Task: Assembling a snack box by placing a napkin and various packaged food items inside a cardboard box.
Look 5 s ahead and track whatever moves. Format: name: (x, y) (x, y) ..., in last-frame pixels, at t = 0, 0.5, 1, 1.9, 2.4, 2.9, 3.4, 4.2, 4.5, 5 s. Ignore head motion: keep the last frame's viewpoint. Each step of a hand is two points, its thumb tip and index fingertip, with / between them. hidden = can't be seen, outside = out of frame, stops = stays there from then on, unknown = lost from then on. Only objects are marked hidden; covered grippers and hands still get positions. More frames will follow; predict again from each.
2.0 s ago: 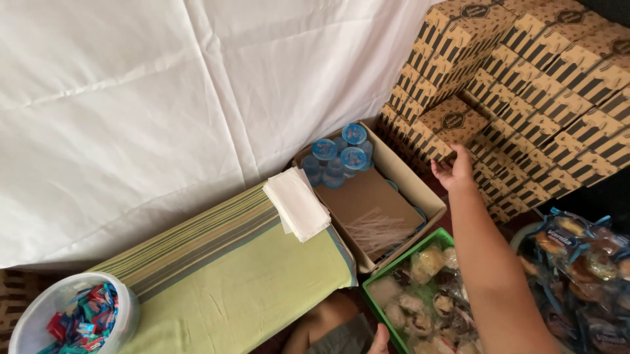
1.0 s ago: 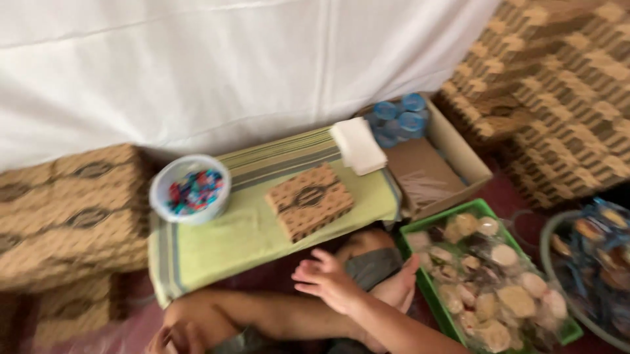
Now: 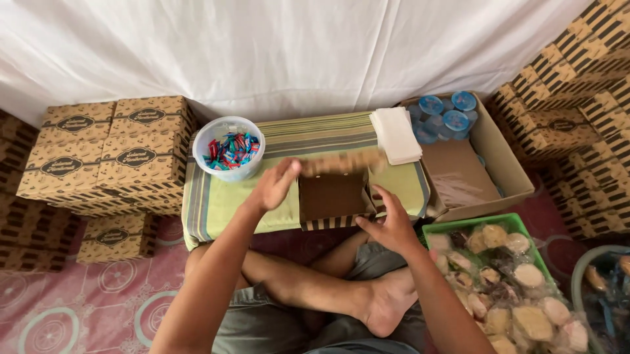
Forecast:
patterned cardboard snack box: (337, 193) (334, 188) (328, 180) stops
white paper napkin: (398, 135) (398, 135) (398, 135) (402, 134) (411, 109) (292, 250) (305, 279) (292, 305) (291, 306) (295, 298)
left hand: (295, 166)/(299, 162) (296, 145)/(289, 156) (313, 192)/(285, 168) (299, 257)/(289, 241) (299, 258)/(290, 244) (310, 262)/(310, 233) (301, 302)/(307, 291) (225, 301)/(289, 281) (215, 300)/(273, 293) (275, 314)/(283, 296)
right hand: (357, 217)/(376, 185) (367, 200)/(377, 185) (368, 198)/(368, 184) (422, 150)/(426, 148) (424, 142)/(426, 137) (317, 299)/(314, 292) (330, 300)/(329, 287) (317, 323)/(310, 324) (336, 321)/(328, 319) (335, 305)/(321, 282)

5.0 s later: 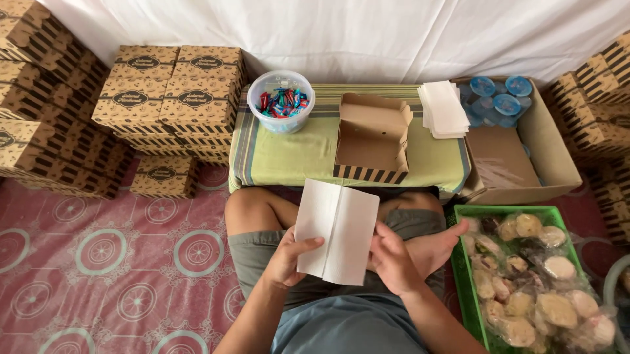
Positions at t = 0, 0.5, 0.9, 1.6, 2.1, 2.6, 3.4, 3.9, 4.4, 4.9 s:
white paper napkin: (336, 232) (353, 229) (349, 241) (347, 257) (355, 254) (350, 247) (332, 229) (354, 229) (360, 228) (347, 236)
left hand: (317, 241)/(324, 229) (320, 232)/(317, 224) (341, 241)/(320, 196) (354, 248)/(343, 193) (354, 249)/(355, 206) (357, 242)/(357, 209) (344, 224)/(348, 197) (302, 205)/(309, 196) (325, 221)/(323, 207) (341, 231)/(343, 221)
right hand: (373, 240)/(360, 222) (373, 229)/(380, 237) (366, 242)/(373, 240) (368, 254)/(368, 247) (369, 257)/(364, 245) (364, 250)/(368, 239) (397, 258)/(388, 214) (388, 219)/(387, 220) (386, 224)/(388, 216) (358, 228)/(358, 224)

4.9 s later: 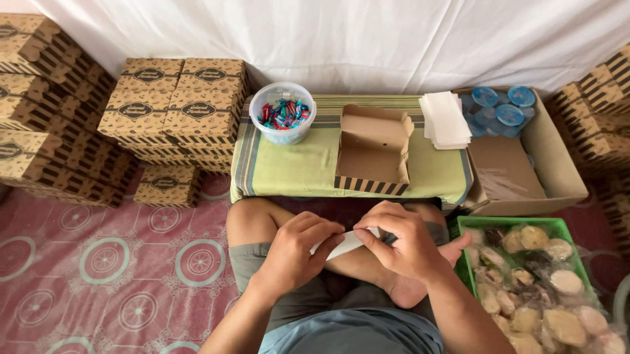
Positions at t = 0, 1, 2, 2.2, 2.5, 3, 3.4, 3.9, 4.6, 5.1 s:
white paper napkin: (346, 243) (358, 231) (366, 203) (357, 205) (345, 219) (343, 227) (349, 230) (350, 233) (344, 241) (335, 230)
left hand: (341, 238)/(343, 227) (311, 243)/(313, 213) (342, 225)/(341, 214) (335, 220)/(335, 210) (332, 223)/(329, 209) (337, 233)/(333, 217) (343, 238)/(332, 215) (345, 236)/(342, 205) (339, 231)/(338, 203) (328, 222)/(320, 195)
right hand: (359, 235)/(358, 230) (409, 206)/(407, 204) (422, 196)/(419, 195) (409, 204)/(407, 202) (384, 228)/(384, 227) (365, 248)/(369, 216) (369, 227)/(366, 223) (361, 238)/(360, 231) (361, 243)/(362, 237) (364, 252)/(369, 214)

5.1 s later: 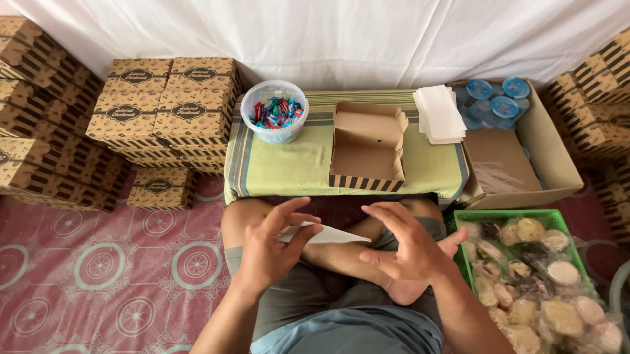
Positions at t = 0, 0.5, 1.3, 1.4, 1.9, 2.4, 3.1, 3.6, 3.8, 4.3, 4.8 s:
white paper napkin: (327, 234) (335, 225) (331, 229) (337, 229) (362, 193) (368, 158) (364, 159) (356, 159) (365, 155) (373, 157) (357, 163)
left hand: (319, 227)/(310, 199) (313, 225)/(299, 199) (332, 244)/(327, 227) (335, 245)/(325, 227) (338, 209)/(329, 197) (349, 186)/(330, 173) (344, 134)/(354, 124) (347, 131)/(362, 117) (352, 134)/(367, 122) (373, 133)/(385, 123) (356, 137)/(371, 123)
right hand: (358, 254)/(363, 215) (370, 225)/(368, 227) (350, 248)/(348, 236) (357, 235)/(354, 233) (390, 175)/(393, 170) (376, 133)/(372, 129) (373, 137)/(370, 121) (363, 157)/(372, 136) (339, 181)/(359, 167) (336, 180)/(354, 168) (348, 150)/(372, 150)

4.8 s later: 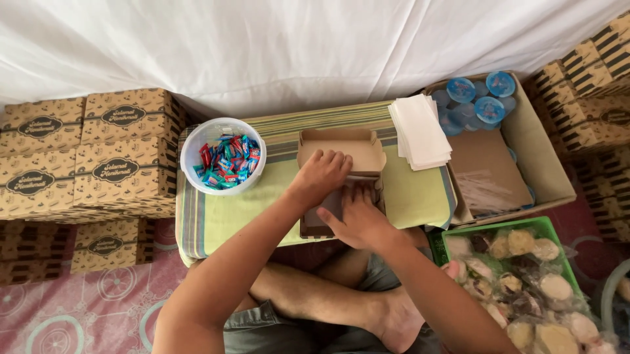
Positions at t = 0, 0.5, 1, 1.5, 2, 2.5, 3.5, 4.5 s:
white paper napkin: (332, 206) (333, 203) (339, 203) (340, 202) (349, 194) stops
clear water cup with blue lid: hidden hidden hidden hidden hidden (466, 116) (519, 144) (359, 193)
left hand: (328, 171)/(343, 158) (314, 174)/(332, 154) (314, 170)/(330, 151) (309, 176)/(330, 151) (314, 190)/(299, 165) (294, 218)/(288, 207) (296, 213)/(293, 204) (317, 249)/(291, 209)
right hand: (318, 206)/(347, 189) (316, 221)/(339, 200) (314, 242)/(341, 219) (314, 247)/(344, 225) (389, 216)/(395, 193) (462, 126)/(475, 104) (499, 159)/(531, 149) (352, 199)/(370, 163)

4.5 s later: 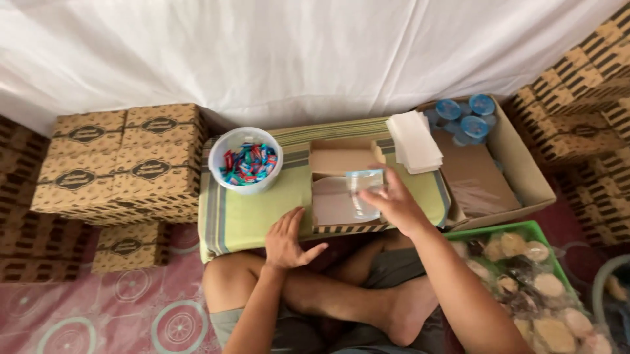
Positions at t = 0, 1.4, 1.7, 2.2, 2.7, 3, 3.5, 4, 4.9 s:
clear water cup with blue lid: (365, 193) (326, 198) (328, 202) (324, 209) (325, 209) stops
left hand: (327, 246)/(304, 211) (329, 239)/(304, 176) (329, 239)/(303, 176) (329, 239)/(302, 177) (334, 240)/(305, 179) (334, 240)/(304, 177) (315, 219)/(313, 183) (317, 210)/(307, 177) (315, 220)/(306, 181)
right hand: (359, 197)/(374, 168) (323, 201)/(331, 181) (325, 204)/(339, 183) (322, 212)/(333, 190) (328, 212)/(335, 193) (329, 216)/(342, 184) (496, 171)/(492, 165) (476, 173)/(469, 182) (469, 182)/(464, 170)

